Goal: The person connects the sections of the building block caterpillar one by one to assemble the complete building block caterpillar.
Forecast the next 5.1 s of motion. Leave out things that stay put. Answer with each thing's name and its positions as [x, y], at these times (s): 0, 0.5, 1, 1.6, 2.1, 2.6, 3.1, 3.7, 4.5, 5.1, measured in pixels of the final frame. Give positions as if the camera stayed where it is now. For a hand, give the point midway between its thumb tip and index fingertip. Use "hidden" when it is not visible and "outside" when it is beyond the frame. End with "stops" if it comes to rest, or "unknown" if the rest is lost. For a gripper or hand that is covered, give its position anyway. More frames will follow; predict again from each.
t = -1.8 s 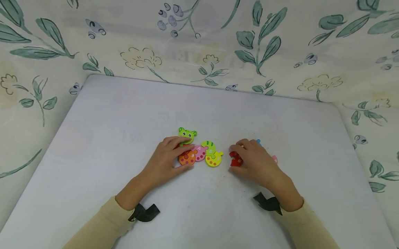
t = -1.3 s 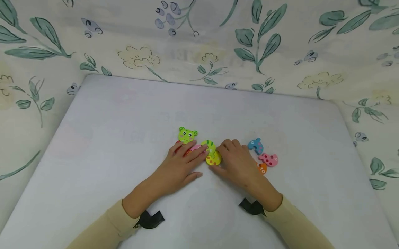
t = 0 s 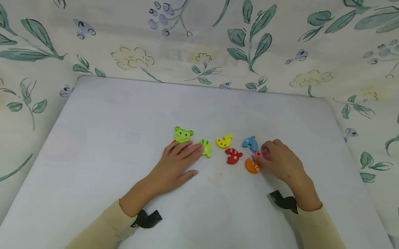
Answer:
blue block: [251, 143] [249, 147] [214, 161] [206, 171] [207, 174] [209, 158] stops
right hand: [253, 155] [244, 147] [219, 155] [200, 170] [206, 173] [205, 159] [205, 157] [228, 151] [228, 158] [219, 145]

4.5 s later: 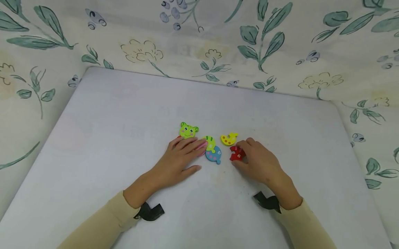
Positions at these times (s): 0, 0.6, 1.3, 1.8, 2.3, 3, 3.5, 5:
yellow dotted block: [229, 140] [228, 140] [220, 165] stops
red striped block: [237, 154] [240, 151] [244, 149] [244, 149] [242, 150] [229, 159] stops
right hand: [232, 157] [223, 143] [216, 168] [214, 167] [236, 153] [220, 161] [223, 160] [262, 163]

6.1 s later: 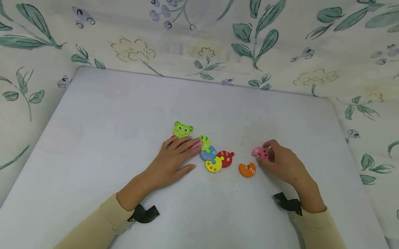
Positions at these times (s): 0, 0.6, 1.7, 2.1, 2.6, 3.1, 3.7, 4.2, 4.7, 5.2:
pink dotted block: [261, 153] [249, 151] [234, 150] stops
orange tail block: [247, 170] [247, 170] [247, 170] [247, 170] [247, 170] [243, 174] [247, 165] [245, 164] [246, 163] [240, 161]
right hand: [256, 155] [245, 153] [233, 152] [231, 150] [228, 152] [236, 170] [238, 171] [238, 168] [240, 166] [235, 167]

